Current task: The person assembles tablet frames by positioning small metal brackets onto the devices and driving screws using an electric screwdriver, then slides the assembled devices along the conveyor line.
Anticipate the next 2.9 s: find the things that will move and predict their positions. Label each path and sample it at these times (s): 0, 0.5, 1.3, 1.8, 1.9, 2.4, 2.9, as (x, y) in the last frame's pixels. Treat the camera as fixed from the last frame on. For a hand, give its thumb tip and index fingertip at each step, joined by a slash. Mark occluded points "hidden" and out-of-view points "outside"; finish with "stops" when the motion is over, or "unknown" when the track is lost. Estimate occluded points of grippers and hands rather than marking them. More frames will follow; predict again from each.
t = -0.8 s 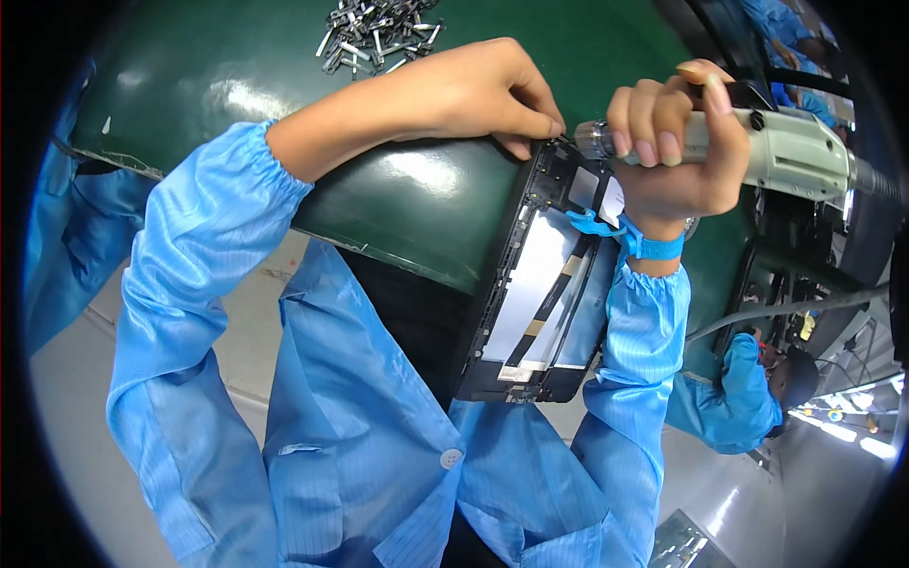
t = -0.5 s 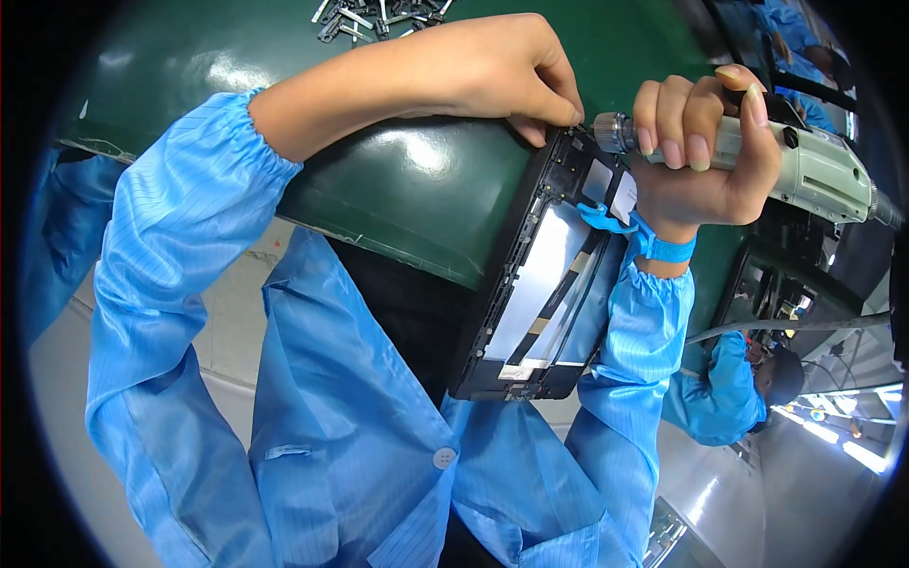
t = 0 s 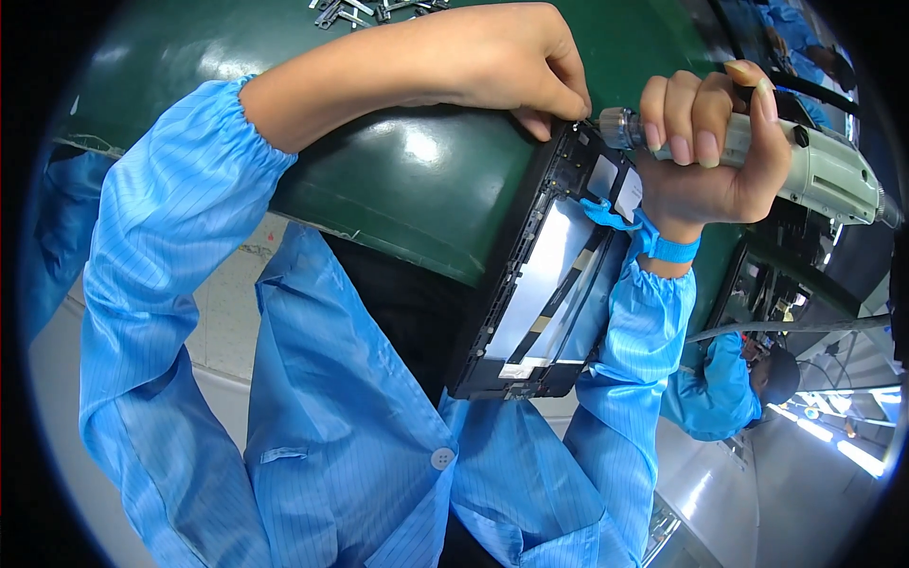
black tablet frame with silver panels: (545, 267) (545, 267) (545, 267) (569, 171) (609, 116) (662, 2) (757, 89)
pale green electric screwdriver: (781, 156) (784, 140) (795, 145) (790, 233) (785, 240) (775, 231) (769, 236)
left hand: (590, 110)/(579, 114) (596, 115)/(580, 122) (594, 121)/(580, 77) (462, 281)/(495, 191) (493, 187)/(531, 99) outside (610, 104)/(620, 99)
right hand: (781, 127)/(739, 60) (764, 73)/(716, 83) (796, 90)/(752, 81) (785, 197)/(773, 159) (782, 205)/(771, 170) (768, 196)/(761, 166) (762, 198)/(754, 176)

